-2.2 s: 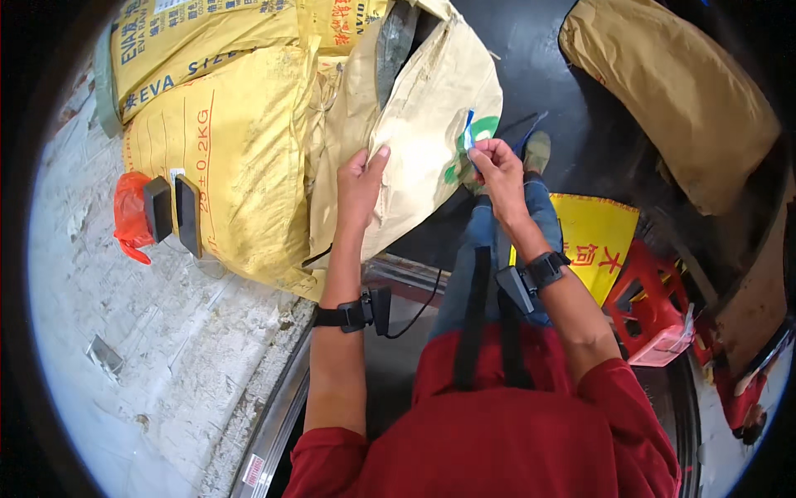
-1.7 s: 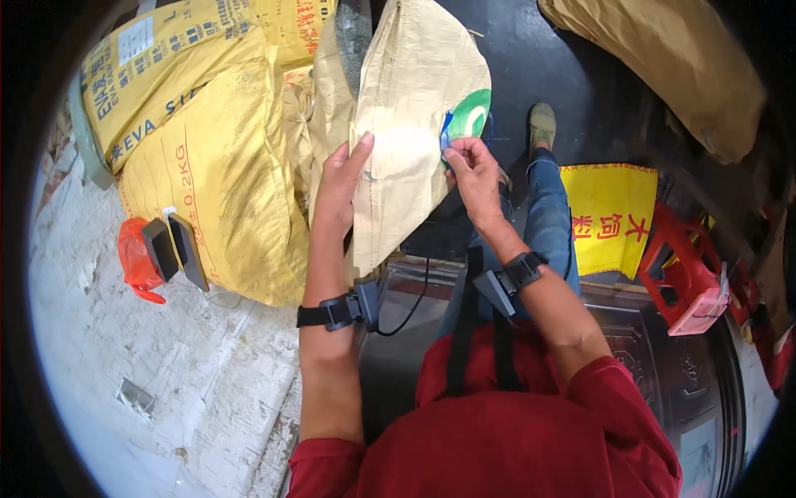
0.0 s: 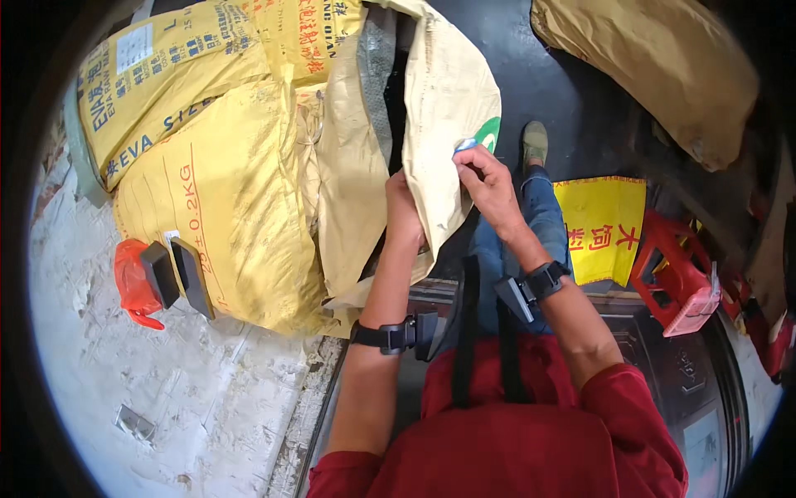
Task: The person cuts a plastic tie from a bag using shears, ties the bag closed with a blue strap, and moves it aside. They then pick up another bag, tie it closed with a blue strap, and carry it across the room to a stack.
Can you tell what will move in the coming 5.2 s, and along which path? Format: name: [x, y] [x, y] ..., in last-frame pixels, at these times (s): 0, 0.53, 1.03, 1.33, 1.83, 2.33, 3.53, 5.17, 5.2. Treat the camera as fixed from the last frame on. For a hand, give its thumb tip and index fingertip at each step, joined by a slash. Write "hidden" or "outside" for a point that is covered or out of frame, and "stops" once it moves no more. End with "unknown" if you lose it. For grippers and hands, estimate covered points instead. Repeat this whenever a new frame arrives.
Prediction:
beige woven sack with green logo: [410, 139] [405, 148] [409, 153] [391, 153] [400, 148] [393, 141] [406, 137] stops
blue plastic strap: [466, 146] [480, 151] [441, 161] [390, 160] [376, 132] [463, 154] [461, 153] [442, 155] [439, 155]
left hand: [432, 171]/[435, 162] [453, 169]/[451, 167] [427, 163]/[431, 168] [397, 186]/[398, 181] [382, 189]/[369, 185] [357, 190]/[335, 186] [373, 192]/[349, 162] [295, 209]/[307, 207] [292, 213]/[304, 211]
right hand: [456, 169]/[452, 162] [473, 168]/[467, 163] [480, 163]/[475, 151] [394, 180]/[393, 163] [379, 138]/[378, 142] [377, 136]/[375, 121] [377, 142]/[370, 135] [534, 202]/[534, 208] [541, 209]/[544, 213]

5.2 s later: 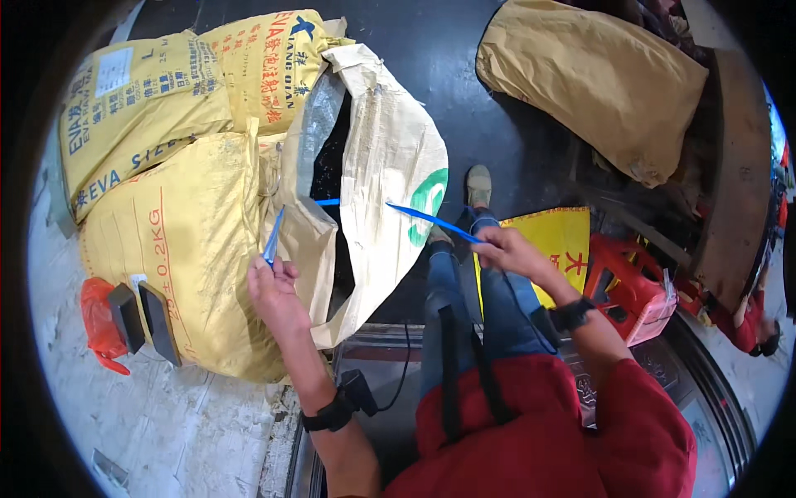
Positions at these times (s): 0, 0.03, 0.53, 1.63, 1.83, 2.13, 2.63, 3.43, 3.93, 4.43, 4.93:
beige woven sack with green logo: [361, 193] [358, 195] [336, 209] [360, 209] [341, 211] [337, 214] [342, 199] stops
blue plastic strap: [392, 205] [390, 206] [349, 256] [301, 265] [308, 230] [311, 246] [356, 203] [305, 197] [281, 207] [298, 210] [290, 220]
left hand: [258, 258]/[269, 257] [255, 262]/[266, 261] [318, 314]/[329, 316] [361, 219]/[347, 196] [357, 216]/[349, 201] [340, 205]/[330, 197] [316, 192]/[330, 201] [294, 192]/[319, 202] [290, 198]/[321, 205] [307, 208]/[336, 217] [295, 212]/[328, 215]
right hand: [479, 243]/[480, 248] [486, 248]/[489, 252] [349, 305]/[308, 277] [237, 277]/[275, 293] [211, 226]/[252, 251] [220, 260]/[263, 269] [392, 175]/[385, 193] [310, 204]/[312, 183] [313, 206]/[321, 190] [343, 196]/[337, 185] [343, 206]/[344, 198]

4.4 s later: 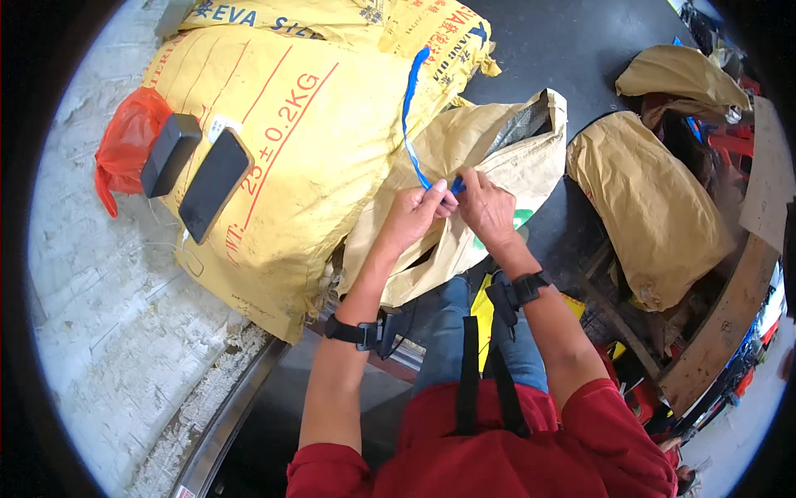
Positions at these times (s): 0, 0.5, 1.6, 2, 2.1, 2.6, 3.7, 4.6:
blue plastic strap: [423, 178] [419, 182] [463, 196] [448, 195] [456, 194] [454, 196] [442, 208] [420, 209]
left hand: [444, 183]/[453, 205] [436, 179]/[453, 199] [367, 182]/[378, 194] [352, 216]/[361, 216] [349, 241]/[361, 241] [338, 300]/[351, 306] [493, 143]/[504, 150] [461, 151]/[468, 153]
right hand: [462, 192]/[465, 180] [473, 201]/[474, 195] [535, 231]/[532, 230] [550, 210]/[549, 211] [560, 199]/[558, 200] [498, 97]/[501, 93] [538, 145]/[536, 148] [492, 196]/[492, 193]

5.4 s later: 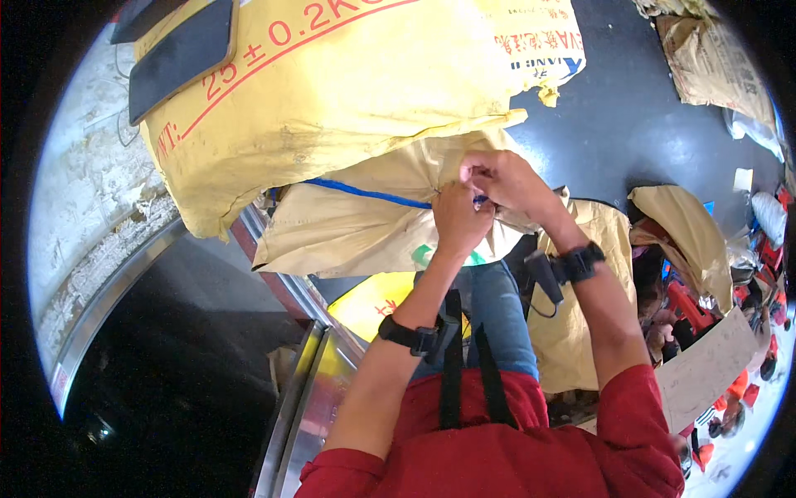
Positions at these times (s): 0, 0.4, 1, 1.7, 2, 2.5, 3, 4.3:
blue plastic strap: [404, 202] [415, 198] [410, 199] [412, 196] [416, 198] [419, 197] [414, 199] [378, 189]
left hand: [493, 205]/[483, 200] [490, 203]/[486, 198] [490, 194]/[492, 203] [492, 196]/[492, 205] [493, 194]/[493, 204] [491, 196]/[492, 204] [494, 195]/[489, 207] [506, 183]/[476, 211]
right hand: [480, 178]/[475, 175] [487, 168]/[486, 159] [497, 210]/[504, 200] [503, 208]/[509, 199] [497, 182]/[499, 198] [502, 192]/[492, 178] [502, 198]/[494, 194] [484, 214]/[483, 199]

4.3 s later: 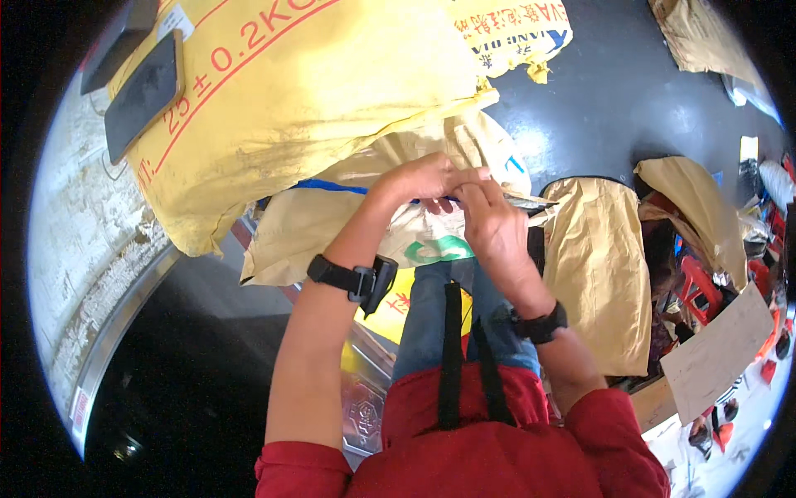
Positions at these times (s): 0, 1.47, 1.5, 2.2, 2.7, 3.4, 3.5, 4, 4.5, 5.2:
beige woven sack with green logo: [404, 202] [430, 191] [426, 189] [404, 195] [396, 205] [368, 210] [374, 207] [361, 206] [397, 199] [387, 194]
blue plastic strap: [358, 189] [406, 189] [403, 189] [397, 189] [395, 210] [395, 210] [395, 210] [395, 210] [395, 210] [384, 205]
left hand: [491, 168]/[464, 201] [469, 185]/[470, 188] [472, 183]/[474, 185] [471, 188]/[471, 187] [291, 262]/[256, 251] [301, 307]/[300, 302] [303, 312]/[303, 304] [289, 286]/[286, 281] [308, 278]/[282, 211] [347, 239]/[350, 213]
right hand: [470, 204]/[467, 189] [494, 199]/[494, 193] [495, 195]/[497, 189] [512, 184]/[517, 179] [452, 224]/[450, 218] [295, 211]/[291, 168] [308, 189]/[309, 153] [321, 305]/[299, 235] [295, 282]/[298, 274] [274, 279]/[286, 227]

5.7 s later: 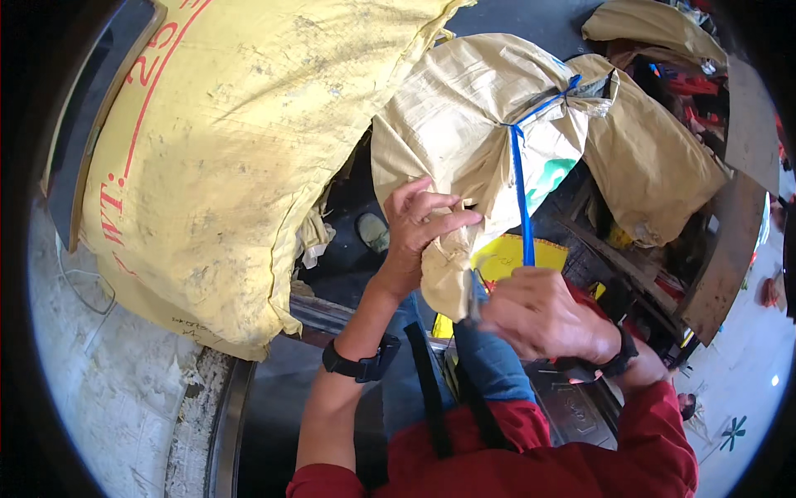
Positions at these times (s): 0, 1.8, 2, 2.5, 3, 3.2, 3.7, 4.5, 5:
beige woven sack with green logo: [483, 143] [475, 141] [473, 139] [486, 124] [476, 144] [469, 139] [474, 139] [506, 140] [508, 138]
blue plastic strap: [519, 168] [494, 162] [495, 167] [530, 126] [500, 164] [498, 165] [495, 161] [498, 127] [485, 135]
left hand: [458, 239]/[474, 216] [412, 203]/[438, 219] [432, 202]/[448, 217] [457, 193]/[462, 199] [470, 212]/[469, 219] [413, 189]/[439, 204] [492, 211]/[483, 194] [492, 209]/[471, 184] [484, 106]/[474, 103]
right hand: [492, 317]/[490, 310] [385, 244]/[377, 229] [431, 313]/[416, 306] [370, 184]/[382, 164] [435, 105]/[430, 132] [502, 209]/[486, 208] [369, 217]/[369, 217] [401, 155]/[392, 132] [473, 150]/[455, 149]

